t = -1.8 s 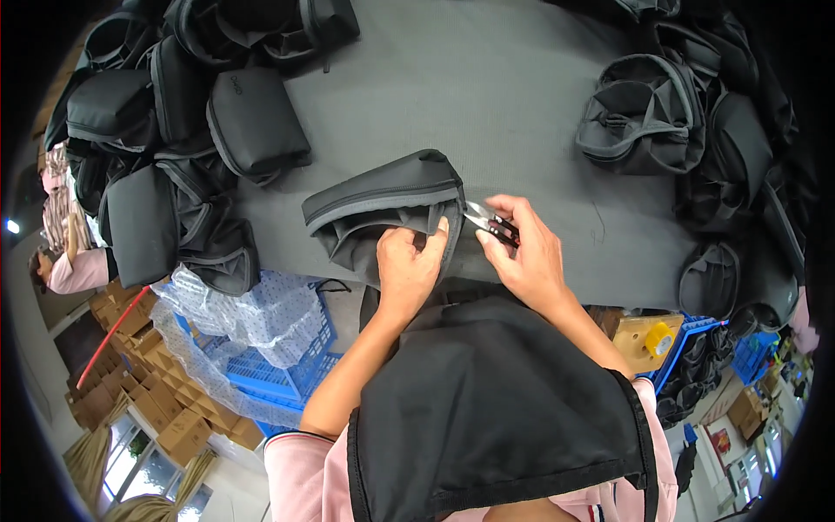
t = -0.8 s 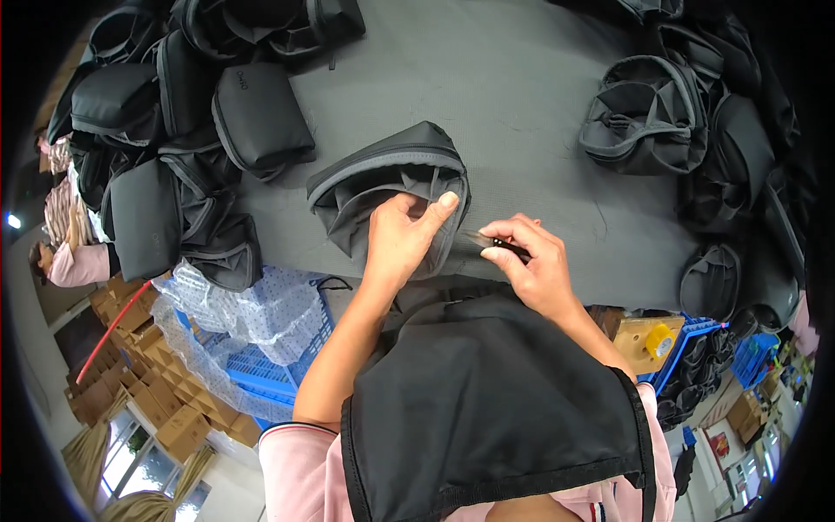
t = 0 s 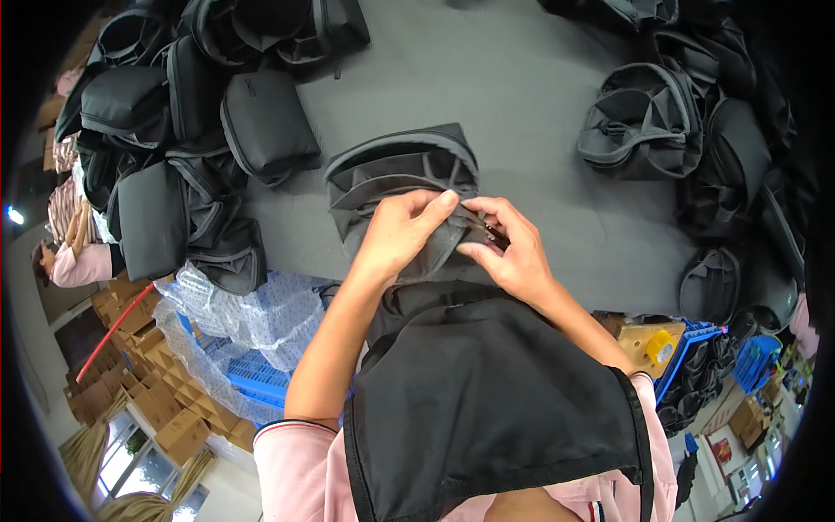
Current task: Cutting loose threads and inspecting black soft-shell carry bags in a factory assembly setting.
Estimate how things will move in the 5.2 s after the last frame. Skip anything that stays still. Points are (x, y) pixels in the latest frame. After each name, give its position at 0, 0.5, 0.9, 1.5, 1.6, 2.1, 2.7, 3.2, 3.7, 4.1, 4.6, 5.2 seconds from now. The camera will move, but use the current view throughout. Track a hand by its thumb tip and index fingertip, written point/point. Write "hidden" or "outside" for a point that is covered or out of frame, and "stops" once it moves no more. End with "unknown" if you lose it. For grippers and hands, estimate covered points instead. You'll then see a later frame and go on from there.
black zippered pouch: (402, 193) (414, 229) (415, 225) (414, 223) (416, 223) (415, 223) (413, 244) (413, 245) (412, 245) (409, 247) (416, 242) (432, 194)
thread snips with orange cord: (488, 231) (469, 249) (504, 235) (501, 267) (500, 266) (490, 267) (503, 263) (494, 258) (497, 261) (484, 260) (489, 254) (511, 195)
left hand: (455, 203)/(443, 214) (440, 274)/(428, 261) (469, 283)/(466, 259) (475, 277)/(467, 254) (474, 276)/(467, 254) (471, 276)/(462, 255) (458, 268)/(450, 287) (451, 269)/(416, 290) (454, 268)/(411, 290) (442, 277)/(401, 295) (448, 267)/(431, 284) (462, 176)/(461, 169)
right hand: (466, 246)/(469, 219) (460, 262)/(463, 249) (486, 247)/(494, 227) (504, 276)/(507, 257) (503, 275)/(507, 255) (499, 274)/(501, 255) (494, 273)/(493, 253) (486, 271)/(484, 251) (495, 271)/(491, 252) (483, 268)/(479, 251) (491, 262)/(485, 246) (482, 186)/(505, 178)

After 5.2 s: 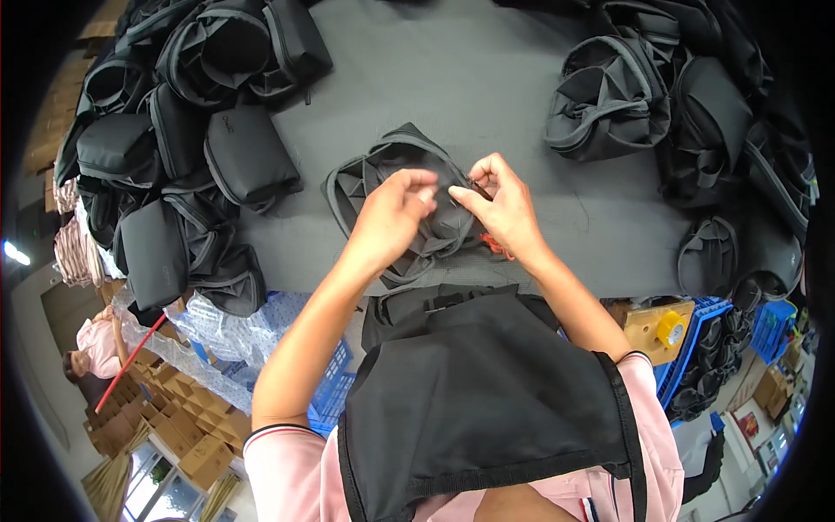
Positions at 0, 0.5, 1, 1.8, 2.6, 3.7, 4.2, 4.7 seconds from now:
black zippered pouch: (402, 202) (401, 208) (400, 206) (404, 201) (403, 210) (405, 212) (405, 211) (405, 222)
thread snips with orange cord: (480, 192) (472, 152) (495, 201) (497, 209) (496, 203) (489, 220) (497, 217) (477, 203)
left hand: (427, 181)/(429, 174) (454, 212)/(437, 200) (455, 205)/(445, 199) (469, 238)/(436, 215) (450, 205)/(435, 203) (454, 207)/(441, 207) (454, 208)/(441, 207) (460, 239)/(445, 230)
right hand: (450, 187)/(473, 176) (451, 163)/(460, 159) (500, 209)/(495, 188) (475, 211)/(485, 194) (471, 219)/(467, 209) (494, 225)/(489, 212) (493, 224)/(494, 207) (455, 210)/(467, 194)

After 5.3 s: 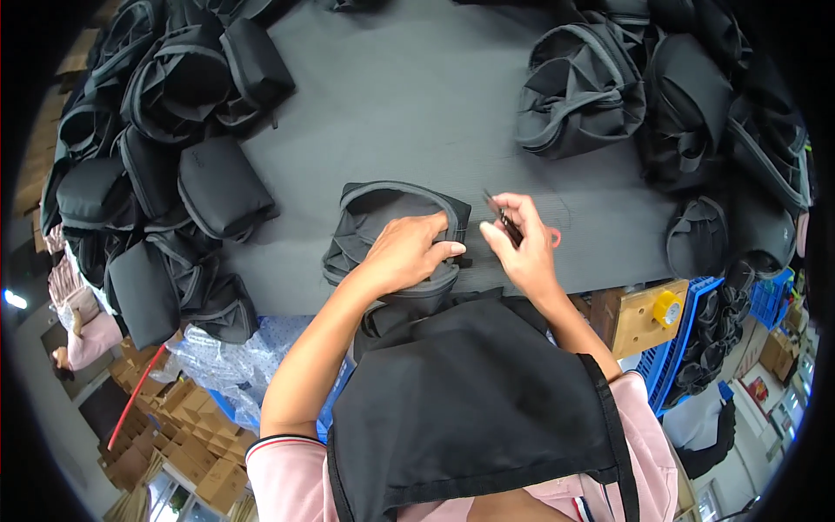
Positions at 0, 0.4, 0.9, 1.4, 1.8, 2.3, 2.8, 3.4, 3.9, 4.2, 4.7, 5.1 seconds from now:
black zippered pouch: (395, 238) (408, 251) (408, 250) (407, 252) (408, 250) (413, 250) (442, 228) (94, 114) stops
thread snips with orange cord: (505, 221) (474, 236) (490, 244) (480, 259) (477, 258) (486, 258) (496, 278) (581, 217) (575, 160) (564, 183) (525, 170) (498, 189)
black zippered pouch: hidden hidden hidden hidden hidden hidden outside outside outside outside (434, 108) (381, 182)
left hand: (461, 248)/(442, 232) (453, 262)/(447, 253) (448, 238)/(436, 239) (436, 233)/(433, 230) (428, 223)/(432, 216) (427, 218)/(413, 232) (441, 242)/(419, 257) unknown
right hand: (484, 224)/(496, 203) (475, 243)/(476, 221) (485, 253)/(488, 234) (478, 269)/(480, 246) (472, 270)/(474, 249) (476, 265)/(480, 243) (490, 282)/(490, 266) (544, 209)/(534, 207) (546, 140)/(544, 133) (529, 167)/(521, 166) (503, 165)/(513, 129) (467, 192)/(466, 178)

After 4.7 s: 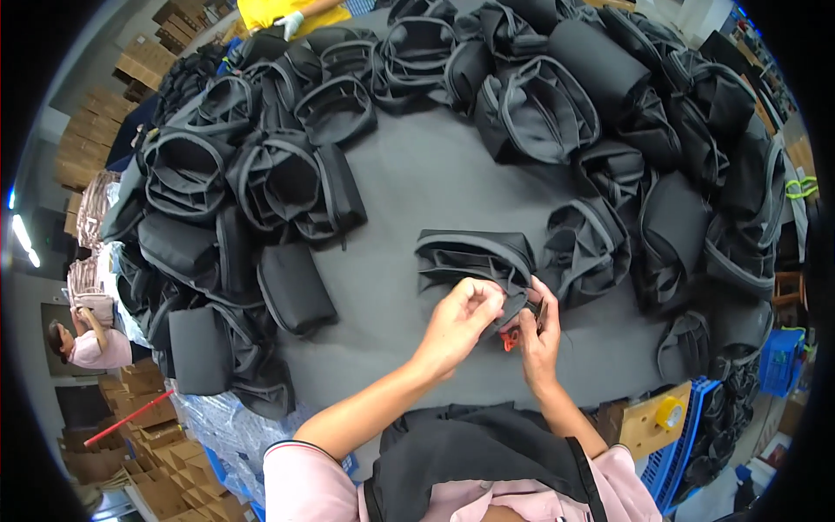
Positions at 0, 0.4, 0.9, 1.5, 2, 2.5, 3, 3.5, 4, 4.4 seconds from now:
thread snips with orange cord: (535, 313) (515, 326) (518, 350) (495, 348) (500, 354) (495, 360) (497, 352) (499, 341) (505, 339) (513, 359)
black zippered pouch: (475, 274) (429, 317) (425, 319) (427, 322) (425, 322) (439, 312) (438, 313) (442, 319) (440, 331) (444, 331)
left hand: (492, 291)/(493, 293) (457, 332)/(462, 325) (465, 327)/(448, 342) (472, 332)/(455, 341) (473, 333)/(451, 344) (488, 322)/(464, 323) (482, 324)/(467, 324) (466, 362)/(456, 338) (471, 373)/(465, 366) (483, 375)/(476, 356)
right hand: (519, 310)/(529, 281) (491, 328)/(491, 316) (499, 347)/(501, 335) (497, 354)/(497, 340) (497, 357)/(498, 344) (487, 366)/(490, 350) (490, 361)/(495, 346) (487, 342)/(482, 332) (488, 354)/(490, 351) (506, 363)/(511, 348)

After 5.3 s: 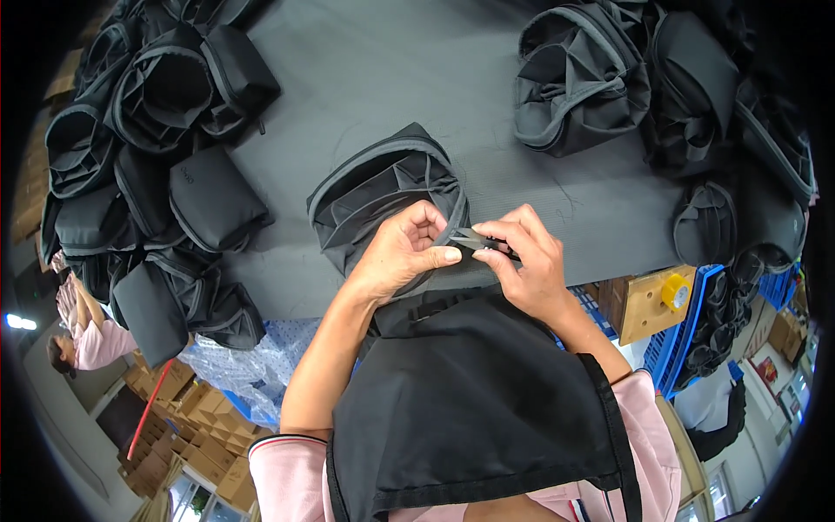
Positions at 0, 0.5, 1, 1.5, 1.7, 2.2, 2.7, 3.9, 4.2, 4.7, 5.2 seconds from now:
thread snips with orange cord: (484, 243) (495, 239) (508, 230) (479, 232) (472, 231) (488, 230) (472, 255) (471, 210) (491, 209) (460, 176) (490, 198)
black zippered pouch: (388, 202) (400, 222) (396, 224) (387, 231) (387, 231) (400, 231) (390, 226) (388, 222) (387, 220) (377, 216) (386, 218)
left hand: (461, 255)/(446, 231) (465, 247)/(452, 253) (475, 242)/(459, 251) (444, 261)/(444, 259) (439, 266)/(438, 266) (447, 257)/(448, 251) (360, 154)/(386, 156) (437, 187)/(421, 192) (437, 181)/(420, 190) (425, 213)/(411, 210) (434, 201)/(425, 206)
right hand: (483, 249)/(484, 229) (495, 242)/(493, 227) (507, 239)/(509, 227) (472, 244)/(470, 223) (469, 242)/(468, 221) (475, 237)/(471, 217) (448, 254)/(466, 222) (469, 216)/(466, 197) (470, 217)/(476, 192) (437, 196)/(442, 190) (476, 207)/(482, 185)

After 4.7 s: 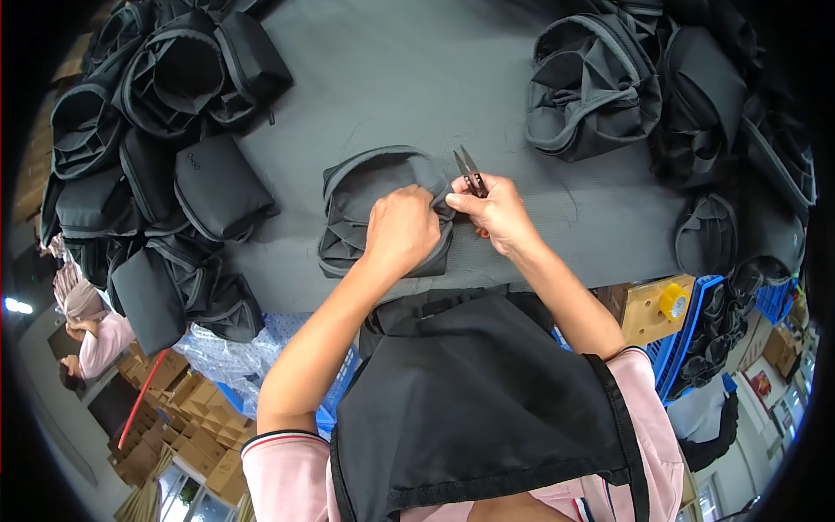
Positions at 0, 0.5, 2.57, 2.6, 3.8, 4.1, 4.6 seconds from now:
thread snips with orange cord: (471, 176) (500, 199) (487, 190) (488, 192) (487, 186) (476, 159) (469, 184)
black zippered pouch: (386, 211) (394, 214) (398, 216) (398, 216) (397, 215) (398, 227) (393, 227)
left hand: (434, 211)/(420, 207) (443, 200)/(433, 204) (445, 203)/(438, 208) (445, 203)/(437, 208) (446, 210)/(435, 209) (449, 225)/(435, 223) (446, 234)/(431, 230)
right hand: (447, 195)/(452, 189) (486, 207)/(492, 187) (481, 198)/(478, 180) (481, 200)/(478, 181) (480, 197)/(473, 181) (456, 188)/(460, 171) (453, 193)/(466, 187)

